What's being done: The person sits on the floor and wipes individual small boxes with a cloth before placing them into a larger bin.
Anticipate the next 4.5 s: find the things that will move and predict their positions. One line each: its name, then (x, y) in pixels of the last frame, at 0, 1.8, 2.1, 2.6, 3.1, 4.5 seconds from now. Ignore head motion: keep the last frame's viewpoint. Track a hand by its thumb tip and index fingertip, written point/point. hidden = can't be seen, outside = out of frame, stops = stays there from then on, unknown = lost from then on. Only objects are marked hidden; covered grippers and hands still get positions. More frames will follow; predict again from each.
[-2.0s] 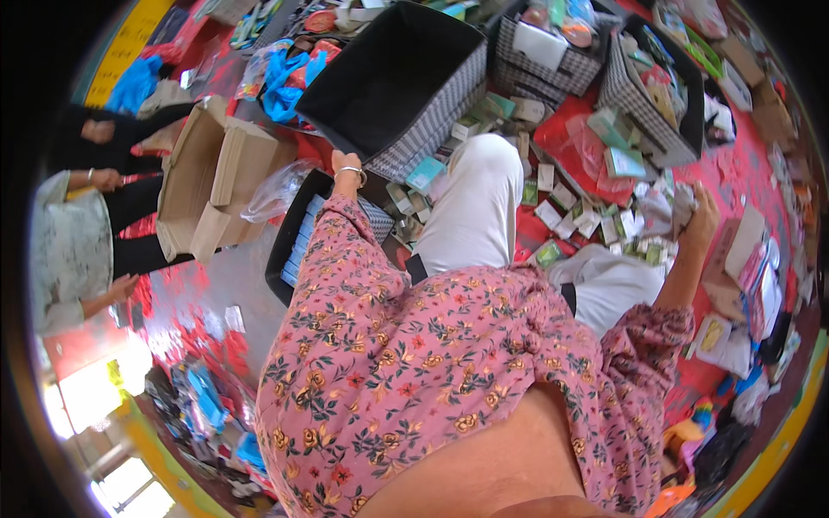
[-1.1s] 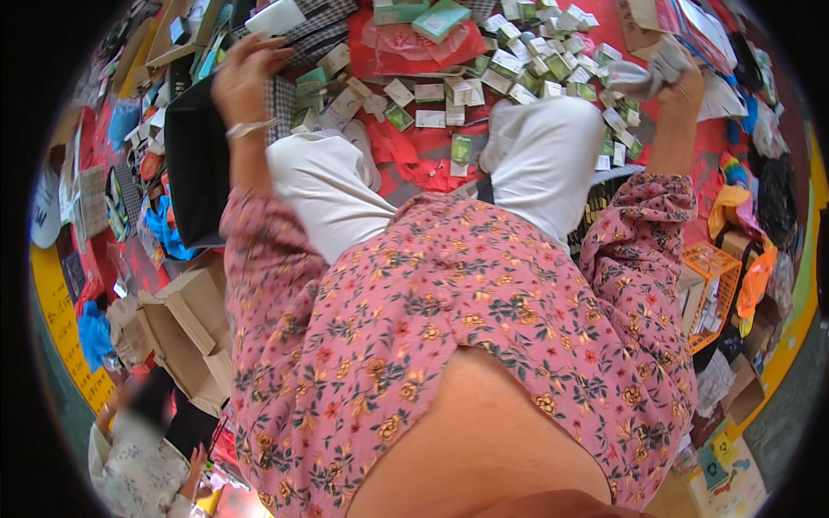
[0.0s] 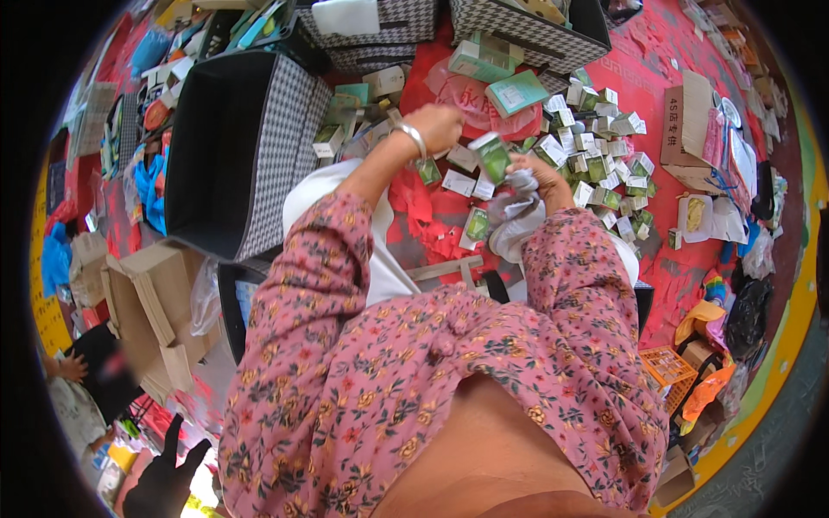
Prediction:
grey-white wiping cloth: (518, 197) (530, 114) (491, 129) (521, 128) (535, 82) (485, 134)
small green and white box: (491, 157) (456, 79) (465, 79) (457, 69) (465, 106) (457, 82)
left hand: (459, 129)/(460, 116) (427, 55)/(460, 61) (431, 52)/(466, 62) (438, 50)/(460, 49) (459, 77)/(483, 90) (414, 50)/(439, 65)
right hand: (510, 167)/(498, 162) (523, 80)/(523, 83) (481, 92)/(487, 83) (540, 66)/(524, 78) (543, 54)/(543, 58) (481, 81)/(473, 88)

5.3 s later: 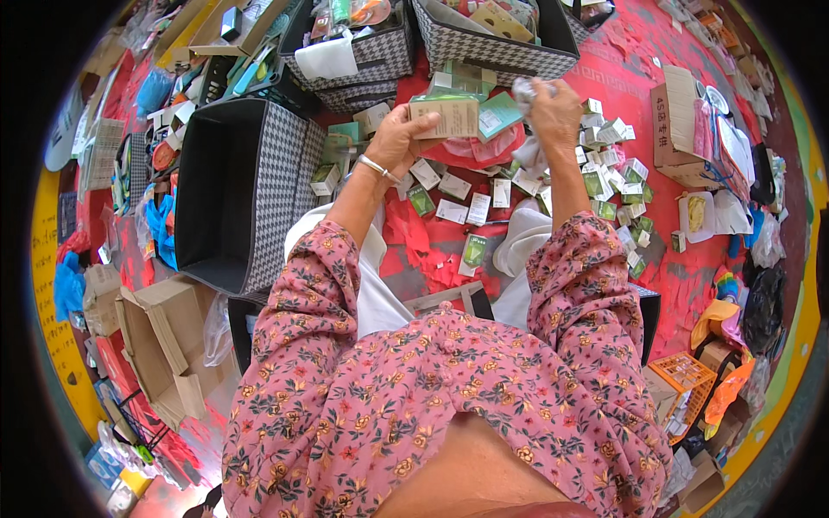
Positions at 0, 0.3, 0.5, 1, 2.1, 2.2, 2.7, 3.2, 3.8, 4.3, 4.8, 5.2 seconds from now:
grey-white wiping cloth: (527, 117) (493, 116) (515, 123) (510, 137) (504, 140) (518, 101) (460, 102) (468, 126) (481, 153) (474, 159) stops
small green and white box: (444, 117) (431, 114) (429, 104) (443, 112) (433, 103) (449, 115) (452, 123) (321, 79) (201, 237) (220, 250) stops
left hand: (437, 117)/(436, 105) (414, 101)/(436, 102) (402, 94)/(429, 94) (423, 96)/(439, 92) (430, 108)/(427, 85) (440, 115)/(439, 93) (456, 129)/(452, 109) (313, 79)/(311, 69) (203, 219)/(183, 230) (215, 233)/(205, 231) (230, 246)/(216, 231) (230, 253)/(214, 237)
right hand: (529, 80)/(531, 89) (442, 126)/(446, 122) (513, 88)/(518, 92) (500, 88)/(496, 98) (514, 79)/(500, 98) (531, 64)/(516, 72) (473, 89)/(479, 86) (464, 111)/(469, 116) (460, 123)/(473, 124) (456, 126)/(470, 133) stops

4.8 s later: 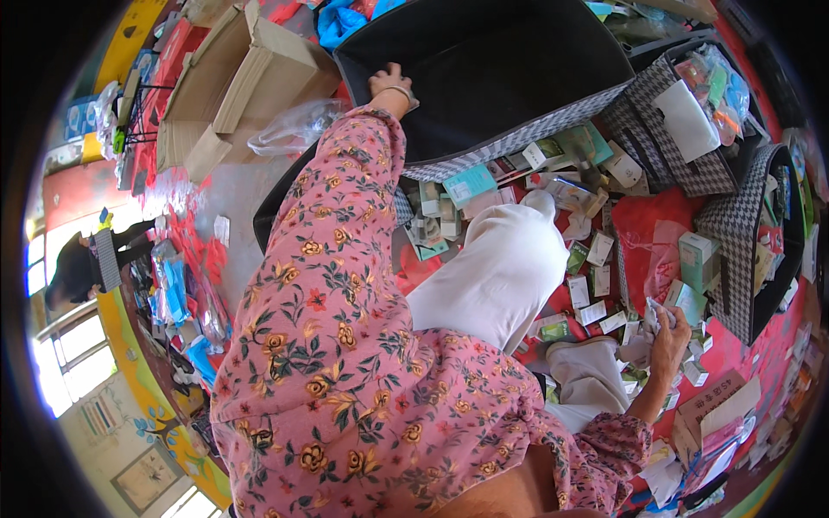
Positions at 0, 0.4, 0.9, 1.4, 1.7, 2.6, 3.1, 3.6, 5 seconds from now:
grey-white wiping cloth: (645, 329) (647, 328) (651, 325) (662, 319) (666, 341) (591, 304) (608, 315) (653, 336) (678, 328)
small green and white box: (601, 281) (601, 281) (601, 281) (601, 281) (601, 281) (585, 264) (622, 281) (674, 291) (676, 305)
left hand: (404, 102)/(407, 77) (396, 107)/(398, 77) (396, 99)/(391, 64) (383, 100)/(377, 78) (451, 46)/(437, 13) (657, 266)/(668, 242) (673, 231)/(675, 232) (691, 250)/(692, 279) (689, 292)/(689, 292)
right hand: (662, 307)/(662, 312) (662, 306)/(660, 311) (665, 303)/(664, 310) (669, 314)/(681, 309) (683, 320)/(677, 323) (583, 268)/(586, 266) (619, 295)/(615, 295) (674, 311)/(662, 300) (709, 312)/(703, 307)

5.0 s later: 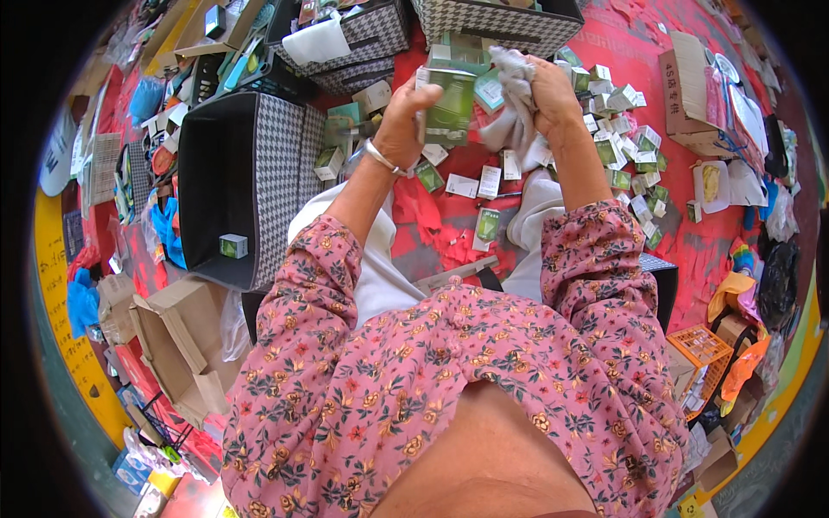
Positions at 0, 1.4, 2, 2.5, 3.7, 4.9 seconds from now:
grey-white wiping cloth: (512, 104) (499, 91) (484, 99) (447, 63) (498, 84) (474, 55)
small green and white box: (447, 106) (421, 81) (449, 76) (430, 92) (421, 77) (431, 72)
left hand: (431, 87)/(452, 81) (391, 69)/(423, 59) (433, 74)/(436, 65) (445, 91)/(448, 78) (391, 69)/(440, 60) (392, 63)/(417, 62)
right hand: (508, 57)/(499, 63) (494, 55)/(493, 60) (470, 57)/(468, 57) (456, 69)/(460, 59) (522, 33)/(508, 30) (459, 56)/(472, 52)

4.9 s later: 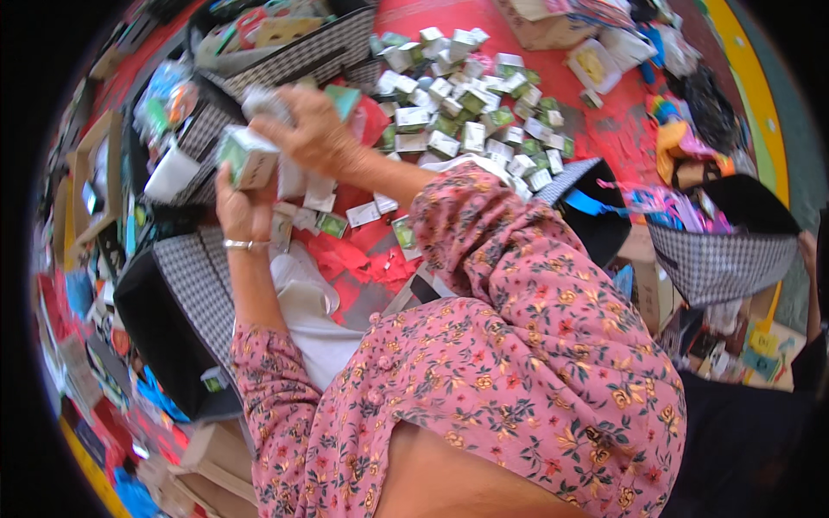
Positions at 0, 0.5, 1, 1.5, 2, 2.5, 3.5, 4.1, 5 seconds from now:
grey-white wiping cloth: (272, 117) (253, 126) (323, 137) (316, 161) (315, 171) (305, 162) (391, 87) (426, 168) (396, 170)
small green and white box: (247, 157) (263, 164) (137, 344) (225, 347) (235, 362) (233, 370) (223, 365) stops
small green and white box: (386, 201) (386, 201) (386, 201) (386, 201) (386, 201) (386, 201) (386, 201) (386, 201) (349, 155)
left hand: (224, 161)/(247, 144) (244, 161)/(273, 144) (130, 329)/(132, 307) (224, 354)/(232, 352) (231, 351)/(222, 361) (240, 361)/(232, 355) (249, 175)/(233, 167) (221, 177)/(220, 168) (255, 148)/(264, 144)
right hand: (258, 129)/(270, 114) (254, 135)/(258, 118) (288, 116)/(290, 112) (284, 146)/(289, 140) (281, 151)/(289, 149) (284, 154)/(296, 145) (370, 74)/(373, 65) (402, 160)/(410, 152) (365, 155)/(372, 154)

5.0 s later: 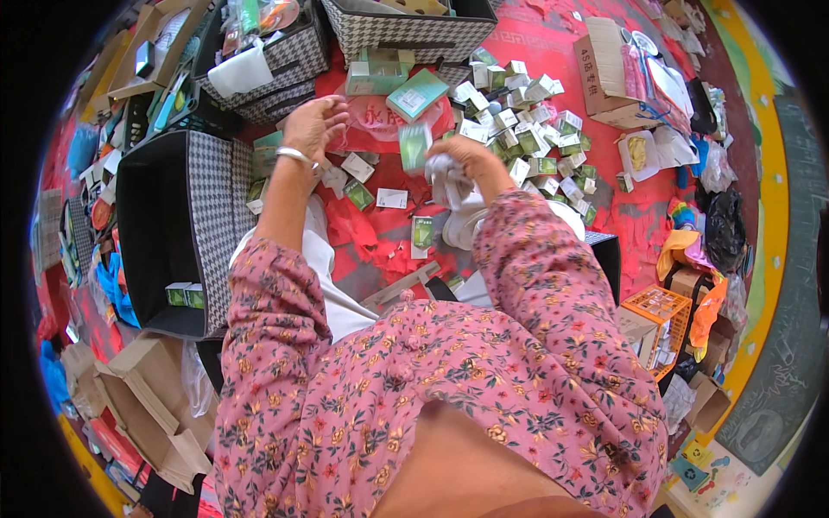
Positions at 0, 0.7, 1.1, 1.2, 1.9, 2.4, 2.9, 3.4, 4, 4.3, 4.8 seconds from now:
grey-white wiping cloth: (448, 181) (393, 170) (390, 103) (358, 141) (394, 95) (429, 83) (424, 91) (395, 125) (438, 92) (359, 101) (371, 109)
small green and white box: (414, 148) (349, 121) (352, 143) (354, 142) (375, 136) (383, 129) (378, 132) (334, 106) (358, 124) (355, 136) (347, 133)
left hand: (333, 96)/(341, 97) (331, 101)/(373, 97) (347, 106)/(375, 103) (350, 111)/(377, 109) (354, 105)/(386, 108) (392, 148)/(377, 110) (373, 123)/(385, 103) (305, 98)/(336, 82) (343, 109)/(382, 102) (339, 113)/(368, 108) (338, 104)/(359, 98)
right hand: (427, 155)/(432, 157) (373, 130)/(370, 138) (350, 131)/(347, 118) (360, 121)/(356, 109) (401, 79)/(399, 73) (439, 55)/(432, 54) (442, 52)/(436, 58) (396, 107)/(397, 93) (434, 57)/(438, 51) (367, 103)/(364, 91) (357, 127)/(349, 111)

